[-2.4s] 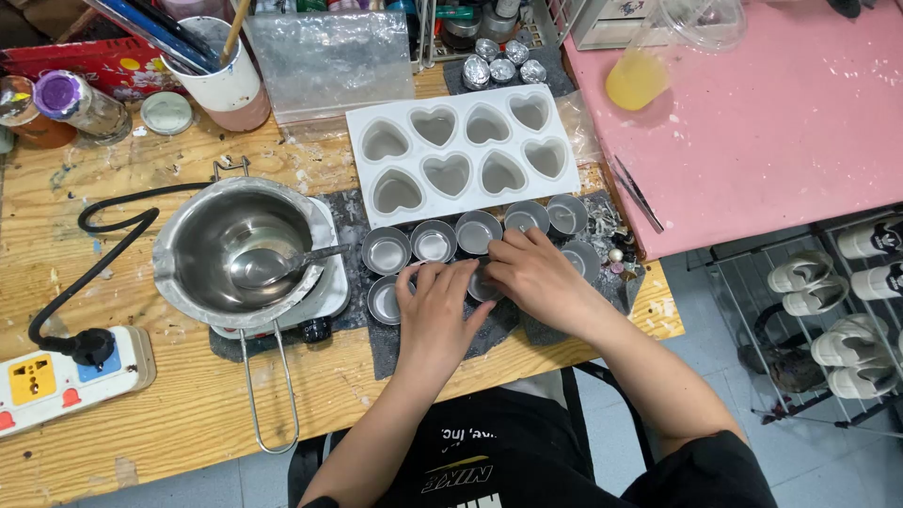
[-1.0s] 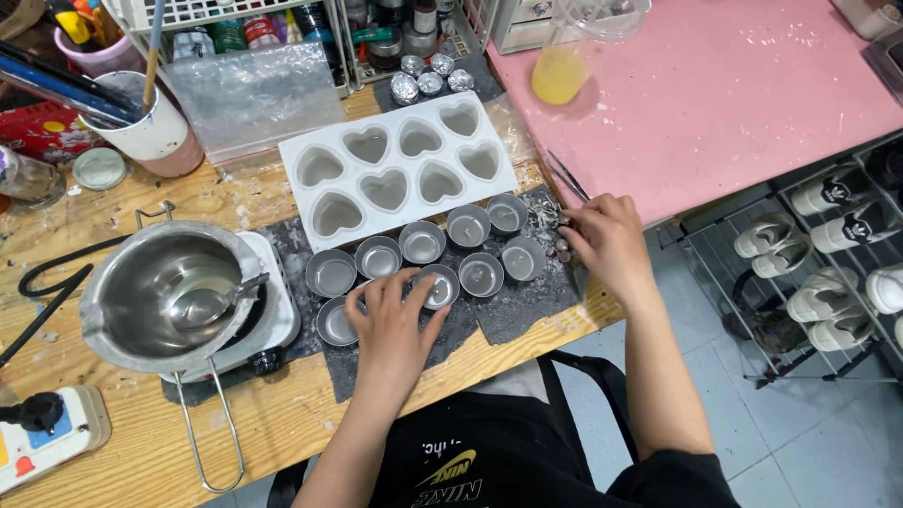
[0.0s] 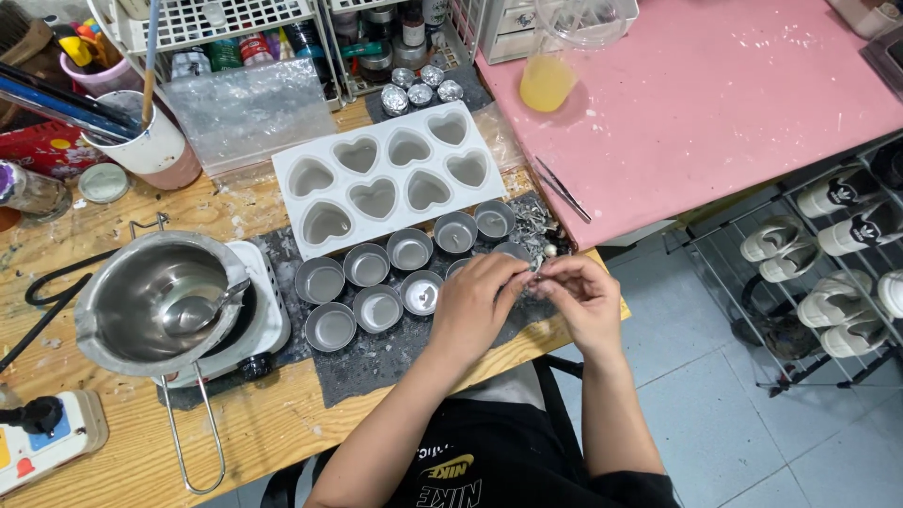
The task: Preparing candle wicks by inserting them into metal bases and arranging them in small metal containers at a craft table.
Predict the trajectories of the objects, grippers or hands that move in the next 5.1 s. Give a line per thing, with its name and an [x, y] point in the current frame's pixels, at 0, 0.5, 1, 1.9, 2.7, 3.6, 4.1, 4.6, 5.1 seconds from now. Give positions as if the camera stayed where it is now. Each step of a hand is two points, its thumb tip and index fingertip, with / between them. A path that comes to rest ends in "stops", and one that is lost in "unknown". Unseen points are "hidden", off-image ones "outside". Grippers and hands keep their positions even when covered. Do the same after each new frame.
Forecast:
short candle wick with metal base: [536, 274] [530, 280] [528, 286] [517, 287] [511, 280] [489, 286] [443, 273] [401, 251] hidden
left hand: [529, 280]/[523, 269] [523, 284]/[524, 294] [527, 288]/[516, 291] [512, 287]/[500, 295] [506, 295]/[503, 277] [479, 299]/[483, 278] [442, 287]/[437, 265] [391, 274]/[384, 247] [392, 276]/[386, 252]
right hand: [545, 285]/[550, 272] [541, 287]/[548, 283] [534, 297]/[540, 295] [527, 292]/[533, 294] [518, 288]/[515, 268] [504, 287]/[505, 276] [459, 276]/[457, 264] [413, 254]/[411, 246] [413, 254]/[412, 248]

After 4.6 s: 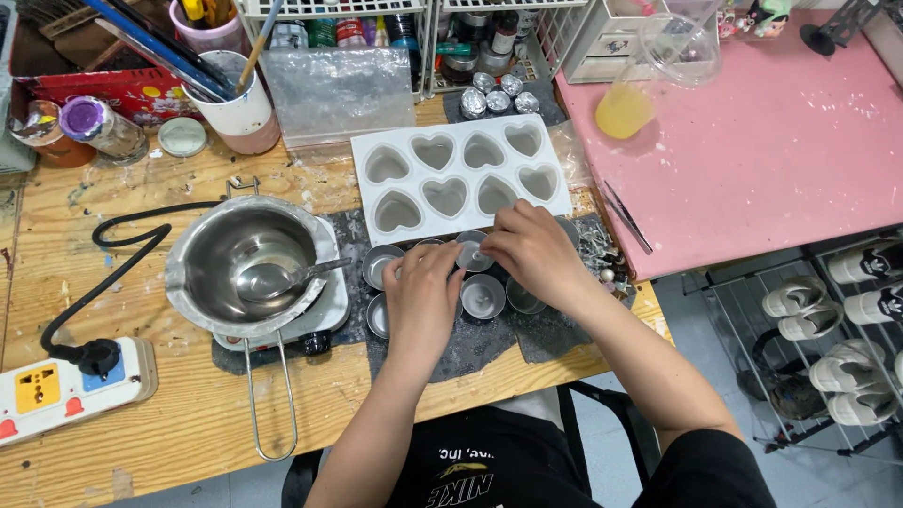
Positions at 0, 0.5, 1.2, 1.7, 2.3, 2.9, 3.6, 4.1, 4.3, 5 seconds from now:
short candle wick with metal base: hidden hidden hidden hidden hidden hidden hidden [615, 277] [627, 280] [628, 301]
left hand: [461, 273]/[459, 246] [459, 276]/[457, 251] [460, 279]/[456, 252] [461, 279]/[456, 254] [461, 280]/[456, 254] [462, 274]/[460, 250] [519, 293]/[508, 261] [616, 282]/[596, 246] [630, 277]/[622, 263] [628, 313]/[620, 309]
right hand: [487, 258]/[487, 249] [477, 257]/[477, 250] [476, 254]/[476, 249] [475, 254]/[475, 247] [474, 255]/[475, 248] [568, 222]/[567, 212] [612, 267]/[616, 258] [625, 274]/[630, 267] [616, 293]/[623, 290] [647, 292]/[636, 294]

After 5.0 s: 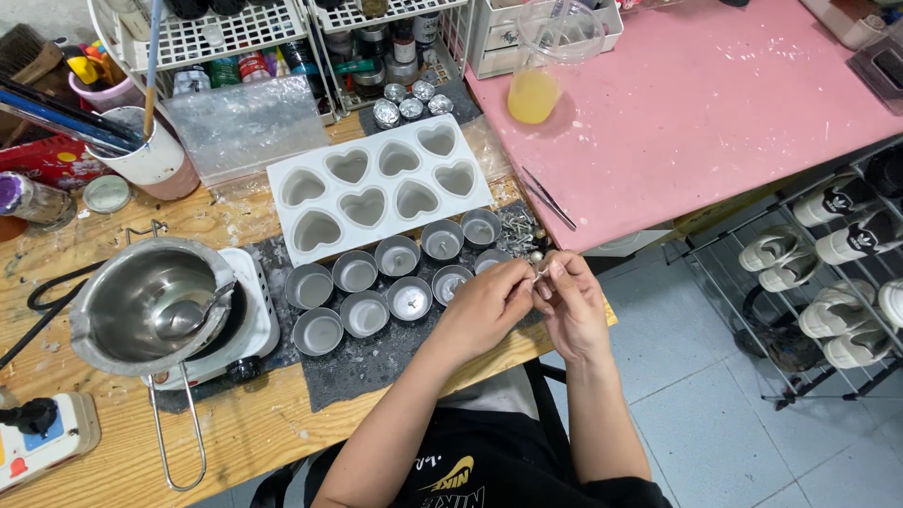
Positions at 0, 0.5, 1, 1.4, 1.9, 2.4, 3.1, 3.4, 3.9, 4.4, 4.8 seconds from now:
short candle wick with metal base: [538, 277] [527, 282] [510, 280] [504, 271] [500, 280] [453, 293] [393, 305] [381, 307] [363, 316] hidden hidden
left hand: [531, 288]/[526, 286] [512, 283]/[512, 297] [498, 282]/[499, 291] [494, 285]/[494, 266] [487, 296]/[488, 276] [437, 309]/[431, 295] [382, 321]/[373, 297] [374, 325]/[363, 299] [363, 344]/[340, 308] stops
right hand: [559, 265]/[550, 269] [547, 269]/[539, 278] [568, 250]/[560, 255] [544, 247]/[538, 236] [506, 284]/[507, 277] [463, 302]/[461, 293] [400, 306]/[395, 298] [386, 310]/[380, 298] [375, 318]/[364, 311] [373, 319]/[369, 313] [376, 315]/[364, 308]

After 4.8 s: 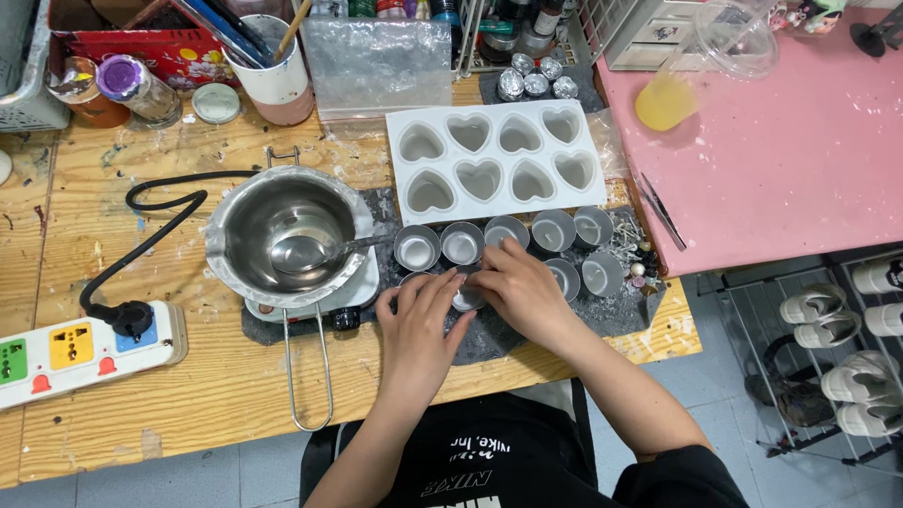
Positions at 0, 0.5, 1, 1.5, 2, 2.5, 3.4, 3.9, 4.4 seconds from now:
short candle wick with metal base: hidden hidden hidden hidden hidden [661, 250] [672, 287] [664, 283] [652, 278]
left hand: [470, 319]/[457, 277] [473, 320]/[458, 279] [474, 319]/[461, 276] [478, 318]/[466, 285] [595, 328]/[597, 307] [649, 282]/[638, 253] [663, 297]/[675, 280] [656, 291]/[656, 273] [646, 286]/[642, 273]
right hand: [482, 294]/[474, 284] [483, 296]/[475, 283] [481, 295]/[480, 287] [650, 251]/[654, 236] [649, 248]/[655, 235] [669, 251]/[672, 246] [661, 299]/[677, 277] [677, 293]/[684, 282] [677, 266]/[679, 254]

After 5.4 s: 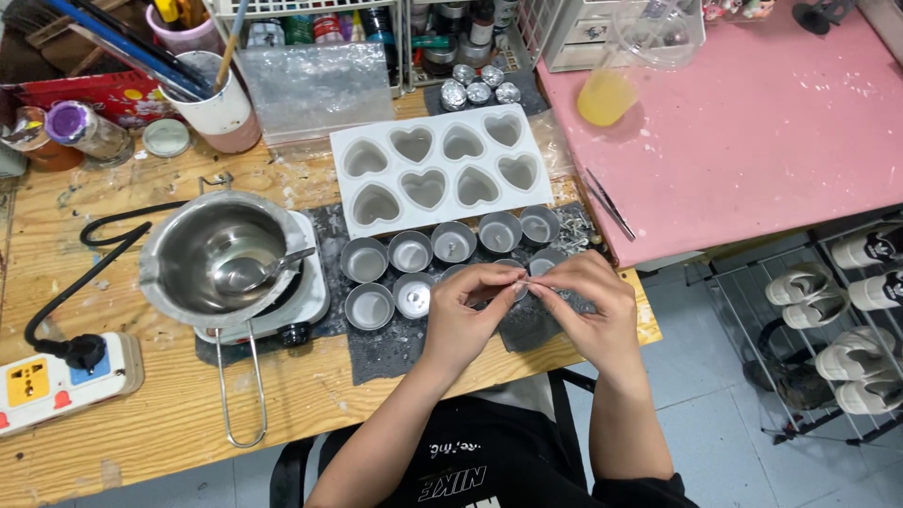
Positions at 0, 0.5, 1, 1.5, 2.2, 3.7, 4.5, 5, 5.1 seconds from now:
short candle wick with metal base: [523, 282] [497, 282] [455, 268] [408, 244] hidden [408, 252] stops
short candle wick with metal base: hidden hidden hidden hidden hidden hidden hidden [585, 234] [577, 256]
left hand: [519, 289]/[518, 277] [486, 293]/[484, 279] [451, 282]/[450, 255] [393, 265]/[388, 233] [388, 268]/[383, 238] [389, 281]/[397, 249] [501, 297]/[510, 269] [547, 285]/[550, 267] [550, 282]/[554, 262]
right hand: [533, 291]/[536, 278] [505, 293]/[506, 280] [468, 275]/[465, 261] [421, 252]/[419, 242] [410, 254]/[408, 247] [436, 231]/[432, 220] [590, 232]/[591, 222] [590, 234]/[592, 229] [583, 261]/[587, 252]

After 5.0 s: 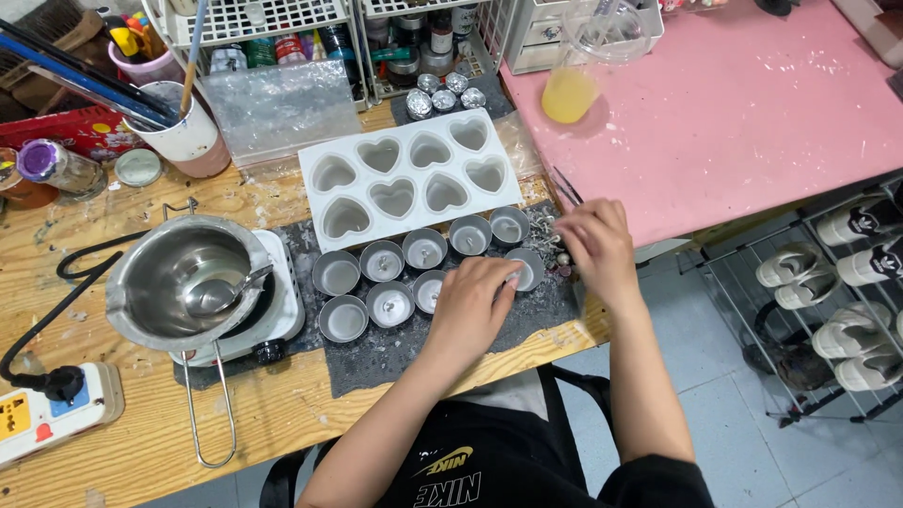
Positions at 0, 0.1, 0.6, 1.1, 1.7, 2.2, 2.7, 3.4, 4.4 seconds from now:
short candle wick with metal base: [553, 231] [545, 255] [499, 305] [426, 336] [363, 332] [331, 321] hidden hidden [352, 318]
left hand: [515, 285]/[518, 267] [517, 283]/[521, 262] [488, 314]/[489, 308] [424, 345]/[417, 335] [367, 344]/[357, 329] [347, 355]/[334, 336] [349, 356]/[327, 327] [350, 356]/[328, 325] [375, 354]/[351, 314]
right hand: [558, 231]/[559, 226] [551, 258]/[554, 250] [497, 322]/[510, 298] [434, 344]/[437, 331] [373, 341]/[367, 327] [354, 324]/[348, 314] [346, 325]/[346, 316] [343, 323]/[344, 316] [568, 236]/[564, 234]

